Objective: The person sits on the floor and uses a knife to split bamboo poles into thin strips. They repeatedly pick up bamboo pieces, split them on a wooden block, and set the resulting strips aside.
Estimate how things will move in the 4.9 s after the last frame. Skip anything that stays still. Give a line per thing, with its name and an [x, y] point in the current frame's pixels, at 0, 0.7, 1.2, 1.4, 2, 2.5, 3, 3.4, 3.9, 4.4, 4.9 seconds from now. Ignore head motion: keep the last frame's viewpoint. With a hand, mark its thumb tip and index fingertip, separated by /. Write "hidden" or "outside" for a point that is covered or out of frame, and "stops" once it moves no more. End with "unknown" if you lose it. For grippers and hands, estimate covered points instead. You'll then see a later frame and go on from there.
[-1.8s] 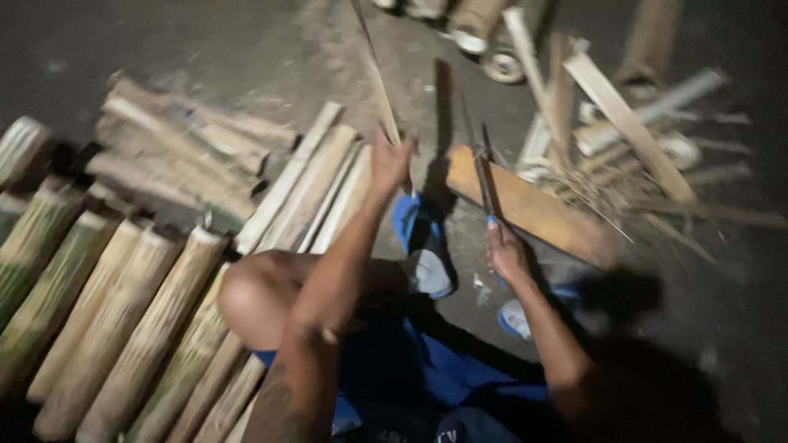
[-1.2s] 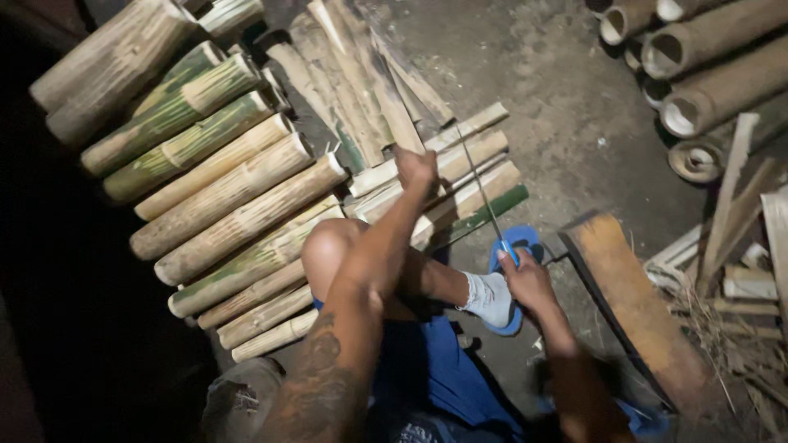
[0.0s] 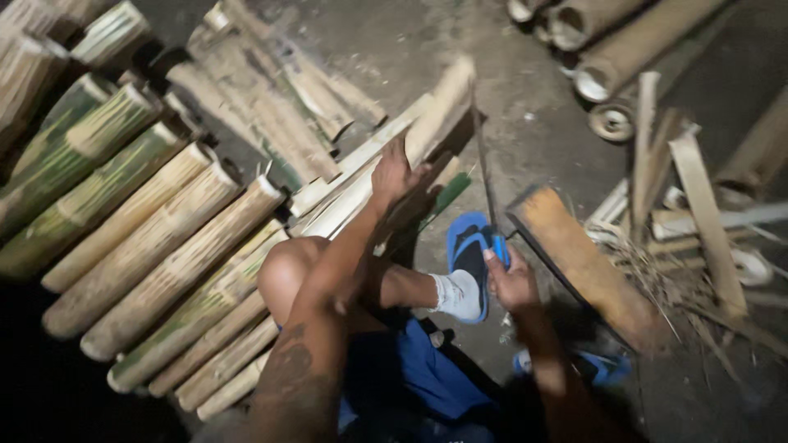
blue-handled machete knife: [485, 178] outside outside outside outside outside outside outside [778, 281] [725, 249] [687, 249]
wide curved bamboo piece: [431, 121] [681, 234] [689, 296] [688, 298] [697, 299] [715, 279] [775, 303] [760, 284] outside [780, 241] outside
left hand: [421, 165]/[400, 137] [685, 274]/[704, 206] [680, 337]/[732, 285] [682, 336]/[733, 286] [696, 325]/[736, 272] [682, 321]/[719, 263] outside outside/[745, 153] outside outside/[766, 133] [740, 168]/[723, 148]
right hand: [488, 254]/[491, 261] [715, 379]/[762, 348] [731, 406]/[765, 374] [727, 403]/[772, 375] [740, 399]/[776, 386] [751, 401]/outside outside outside [758, 374]/[787, 351] [705, 335]/[733, 310] [668, 322]/[701, 297]

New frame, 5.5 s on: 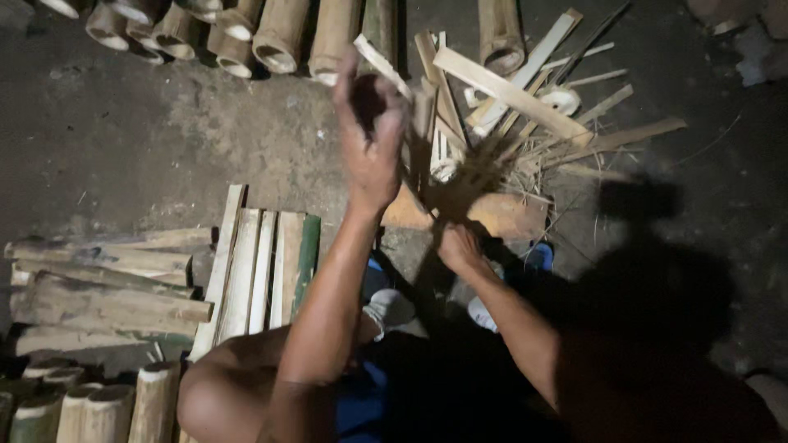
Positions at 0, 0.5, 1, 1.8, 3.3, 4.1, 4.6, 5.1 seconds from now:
blue-handled machete knife: [416, 197] [413, 187] [407, 133] [425, 197] [408, 193] [407, 194] [443, 226] [417, 185]
wide curved bamboo piece: [410, 141] [349, 161] [396, 136] [366, 159] [376, 174] [382, 175] [381, 176] [394, 165]
thin split bamboo strip: hidden [443, 139] [444, 137] [535, 185] stops
left hand: [380, 120]/[378, 94] [270, 105]/[282, 97] [394, 110]/[360, 74] [308, 113]/[280, 97] [349, 145]/[340, 141] [337, 136]/[327, 129] [360, 144]/[344, 120] [376, 133]/[362, 133]
right hand: [439, 240]/[445, 222] [410, 251]/[418, 249] [431, 229]/[442, 208] [446, 256]/[453, 233] [431, 241]/[433, 236] [431, 245]/[436, 238] [455, 246]/[462, 247] [427, 219]/[431, 212]

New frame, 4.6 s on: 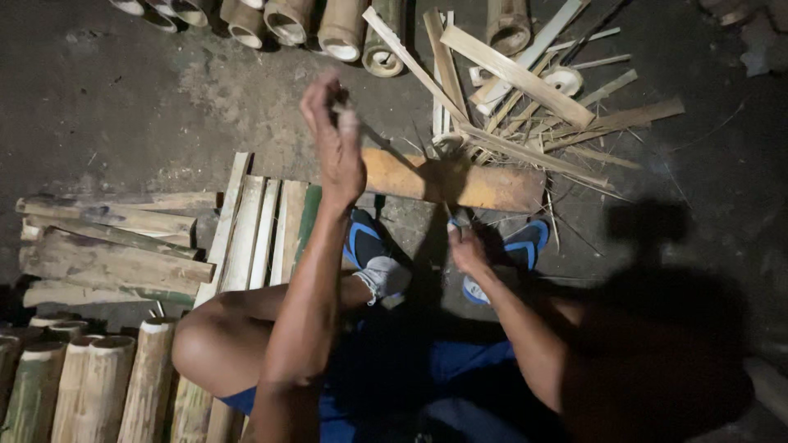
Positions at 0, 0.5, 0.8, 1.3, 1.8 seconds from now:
blue-handled machete knife: [441, 197] [414, 153] [443, 176] [411, 150] [438, 175]
wide curved bamboo piece: [376, 141] [389, 130] [380, 129] [375, 127] [378, 134]
left hand: [353, 106]/[335, 79] [370, 95]/[355, 94] [347, 82]/[337, 84] [349, 91]/[339, 88] [336, 98]/[329, 91]
right hand: [452, 218]/[459, 218] [424, 189]/[428, 182] [445, 203]/[451, 202] [437, 206]/[441, 205] [449, 214]/[452, 210]

